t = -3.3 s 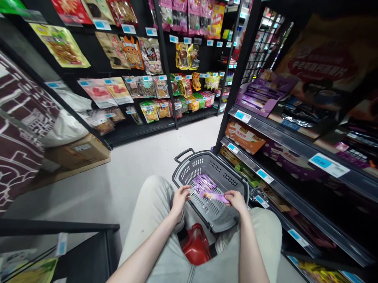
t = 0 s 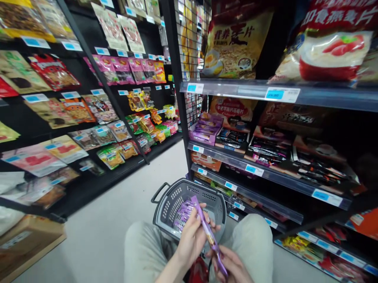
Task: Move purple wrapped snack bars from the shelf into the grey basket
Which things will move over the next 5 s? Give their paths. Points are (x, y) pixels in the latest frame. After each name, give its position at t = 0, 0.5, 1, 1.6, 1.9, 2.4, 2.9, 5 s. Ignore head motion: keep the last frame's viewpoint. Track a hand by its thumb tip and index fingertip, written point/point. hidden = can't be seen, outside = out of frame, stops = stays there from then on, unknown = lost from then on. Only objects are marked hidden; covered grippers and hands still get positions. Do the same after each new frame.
purple wrapped snack bar: (208, 233) (194, 226) (194, 228) (195, 230) (196, 229) (198, 240) (201, 239) hidden
left hand: (201, 215)/(204, 206) (186, 228)/(181, 215) (185, 231)/(182, 226) (185, 230)/(183, 228) (187, 233)/(184, 228) (197, 256)/(196, 248) (201, 258)/(199, 249) (190, 246)/(192, 240)
right hand: (219, 255)/(210, 254) (207, 230)/(206, 223) (206, 228)/(206, 221) (207, 228)/(207, 223) (208, 228)/(208, 222) (202, 231)/(206, 221) (205, 226)/(205, 227) (203, 157)/(202, 157)

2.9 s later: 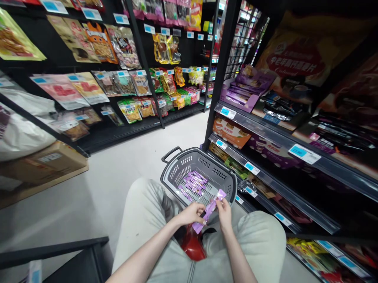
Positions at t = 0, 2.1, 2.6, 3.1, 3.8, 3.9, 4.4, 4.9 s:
left hand: (207, 228)/(206, 218) (195, 212)/(198, 207) unknown
right hand: (217, 199)/(216, 200) (234, 122)/(232, 123) (246, 103)/(245, 105) (252, 83)/(253, 81) (209, 205)/(209, 201) (208, 206)/(209, 201) (207, 206)/(207, 202) (205, 205)/(206, 203)

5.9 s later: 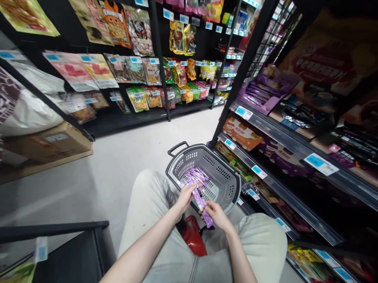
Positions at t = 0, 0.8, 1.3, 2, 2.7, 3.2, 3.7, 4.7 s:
purple wrapped snack bar: (202, 207) (197, 200) (211, 192) (209, 212) (213, 216) (208, 198) (206, 192) (210, 191)
left hand: (198, 183)/(201, 186) (190, 179)/(192, 182) (199, 185)/(197, 187) (211, 218)/(213, 218) (214, 224)/(213, 223) (209, 196)/(207, 195) (200, 185)/(199, 186) (198, 185)/(197, 183)
right hand: (202, 207)/(201, 209) (206, 213)/(202, 206) (229, 196)/(229, 193) (216, 199)/(224, 190) (226, 195)/(223, 200) (207, 203)/(208, 201) (212, 202)/(211, 202) (220, 199)/(221, 200)

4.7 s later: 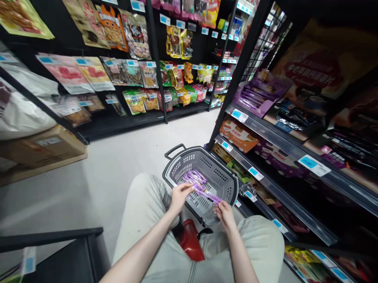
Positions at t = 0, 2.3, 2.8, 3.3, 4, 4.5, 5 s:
right hand: (217, 202)/(218, 203) (257, 104)/(256, 105) (258, 103)/(257, 104) (266, 94)/(266, 94) (221, 206)/(220, 206) (218, 212)/(217, 207) (218, 209)/(216, 209)

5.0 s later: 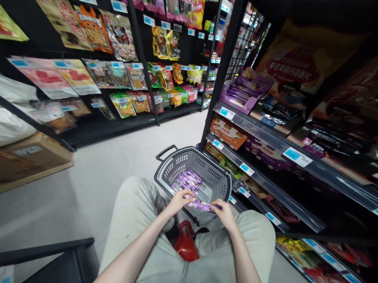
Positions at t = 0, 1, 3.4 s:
purple wrapped snack bar: (201, 204) (207, 206) (193, 195)
right hand: (210, 206)/(209, 207) (212, 204)/(213, 204) (202, 204)/(202, 202)

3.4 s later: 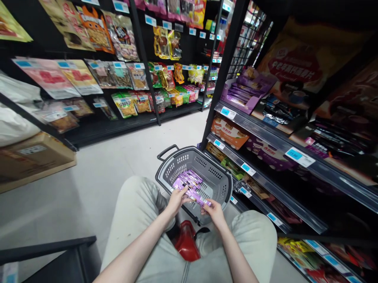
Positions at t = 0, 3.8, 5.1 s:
purple wrapped snack bar: hidden (186, 193) (188, 201)

